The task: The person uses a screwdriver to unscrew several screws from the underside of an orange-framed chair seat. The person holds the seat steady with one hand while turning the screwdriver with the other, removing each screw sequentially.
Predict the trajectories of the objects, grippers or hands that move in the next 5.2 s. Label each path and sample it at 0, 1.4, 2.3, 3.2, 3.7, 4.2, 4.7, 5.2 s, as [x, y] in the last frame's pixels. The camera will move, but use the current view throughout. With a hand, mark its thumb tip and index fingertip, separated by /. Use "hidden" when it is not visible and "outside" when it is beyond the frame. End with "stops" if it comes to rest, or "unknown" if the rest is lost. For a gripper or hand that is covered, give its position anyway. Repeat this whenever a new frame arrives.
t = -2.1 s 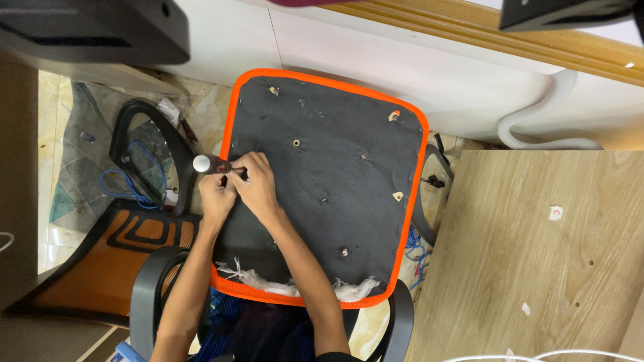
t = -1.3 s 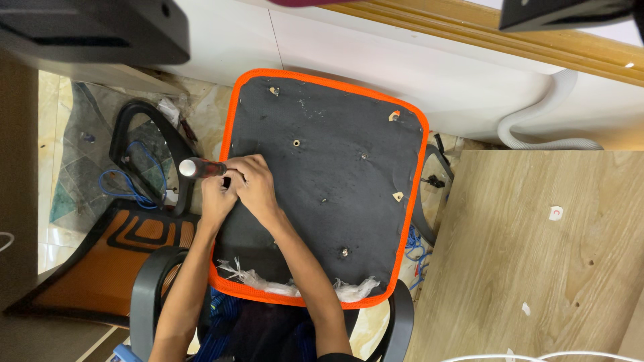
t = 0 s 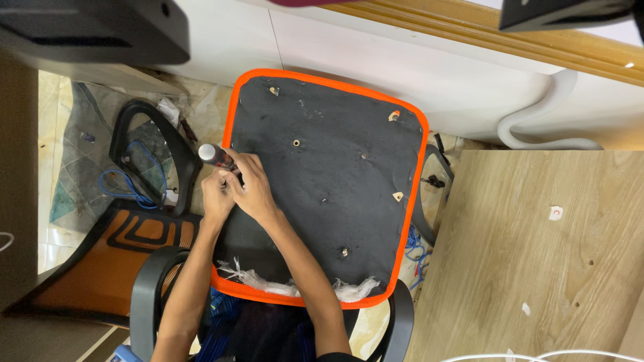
red and black screwdriver: [223, 161] [229, 170] [211, 168] [214, 170] [226, 167] [369, 135] [408, 157] [394, 157]
orange-edged chair seat: [320, 188] [320, 188] [320, 188] [320, 188] [320, 188] [315, 187] [310, 190] [290, 190]
left hand: [235, 174]/[236, 170] [235, 179]/[234, 175] [235, 178]/[233, 183] [233, 180]/[232, 184] [238, 177]/[235, 170] [243, 156]/[221, 139] [237, 160]/[220, 144] [217, 155]/[197, 138]
right hand: [225, 174]/[228, 154] [222, 173]/[232, 158] [228, 172]/[218, 156] [224, 176]/[219, 159] [230, 171]/[232, 155] [362, 150]/[371, 143] [403, 167]/[407, 165] [386, 168]/[389, 166]

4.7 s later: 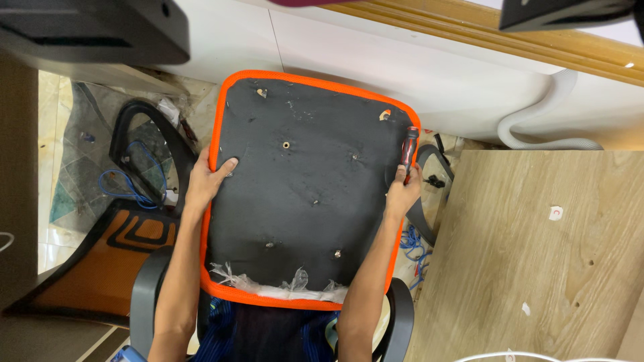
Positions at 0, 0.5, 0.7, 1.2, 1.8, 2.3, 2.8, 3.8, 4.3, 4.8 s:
red and black screwdriver: [406, 157] [393, 158] [392, 150] [380, 142] [339, 141] [337, 145] [335, 147] [329, 135] [330, 136] [335, 140]
orange-edged chair seat: [309, 190] [288, 190] [285, 188] stops
left hand: [235, 160]/[219, 144] [215, 155]/[195, 138] [242, 150]/[225, 128] [325, 157]/[328, 151] [325, 158]/[327, 146] [327, 155]/[326, 162] [320, 160]/[325, 163] [327, 151]/[324, 150] [325, 154]/[329, 152] [329, 154]/[330, 151]
right hand: [402, 167]/[405, 165] [384, 169]/[387, 166] [382, 162]/[383, 158] [366, 146]/[369, 137] [331, 143]/[330, 134] [325, 139]/[330, 137] [323, 129]/[329, 150] [329, 143]/[334, 127] [320, 143]/[332, 129] [319, 144]/[334, 134]

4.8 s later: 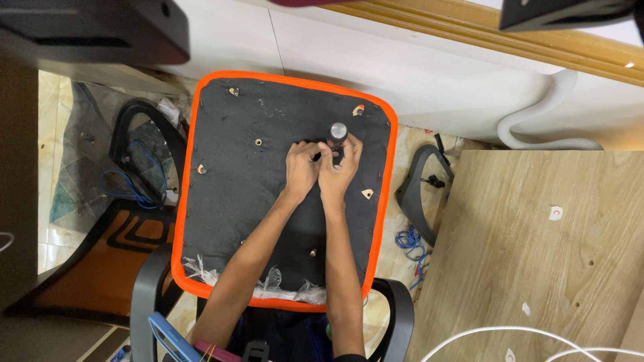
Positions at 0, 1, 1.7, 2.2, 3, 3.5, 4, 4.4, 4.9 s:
red and black screwdriver: [336, 140] [337, 136] [339, 137] [335, 136] [336, 136] [350, 144] [337, 147] [337, 137] [325, 149]
right hand: [321, 144]/[335, 134] [326, 147]/[339, 135] [332, 148]/[337, 133] [329, 148]/[338, 131] [326, 147]/[339, 135] [336, 146]/[332, 142] [331, 150]/[332, 147] [328, 148]/[332, 142] [329, 150]/[328, 146]

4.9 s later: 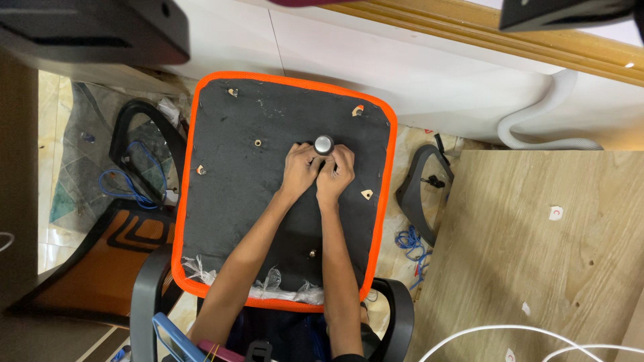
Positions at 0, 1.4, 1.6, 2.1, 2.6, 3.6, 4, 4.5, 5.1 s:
red and black screwdriver: [325, 149] [328, 139] [320, 138] [333, 136] [344, 140] [325, 141] [348, 137] [348, 141] [343, 146]

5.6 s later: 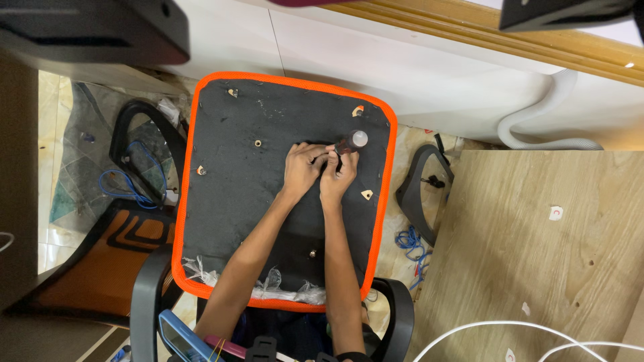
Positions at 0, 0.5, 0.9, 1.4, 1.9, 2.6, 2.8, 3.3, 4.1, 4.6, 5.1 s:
red and black screwdriver: [346, 145] [344, 151] [343, 148] [323, 142] [344, 132] [342, 139] [340, 143] [330, 140] [348, 150] [333, 138] [345, 141]

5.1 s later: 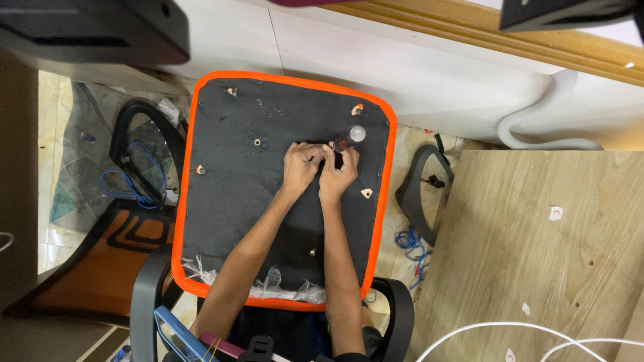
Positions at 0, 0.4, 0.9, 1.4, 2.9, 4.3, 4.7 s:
red and black screwdriver: [345, 141] [346, 143] [346, 141] [351, 136] [341, 135] [334, 118] [331, 115]
small metal screw: hidden hidden hidden hidden hidden [312, 144] [255, 132]
left hand: [323, 151]/[328, 148] [321, 154]/[329, 149] [325, 153]/[329, 147] [323, 151]/[329, 146] [325, 153]/[328, 148] [309, 145]/[311, 135] [254, 131]/[253, 125]
right hand: [327, 145]/[333, 145] [329, 147]/[329, 145] [331, 146]/[332, 149] [330, 145]/[335, 148] [328, 147]/[332, 149] [343, 148]/[338, 141] [343, 148]/[338, 141]

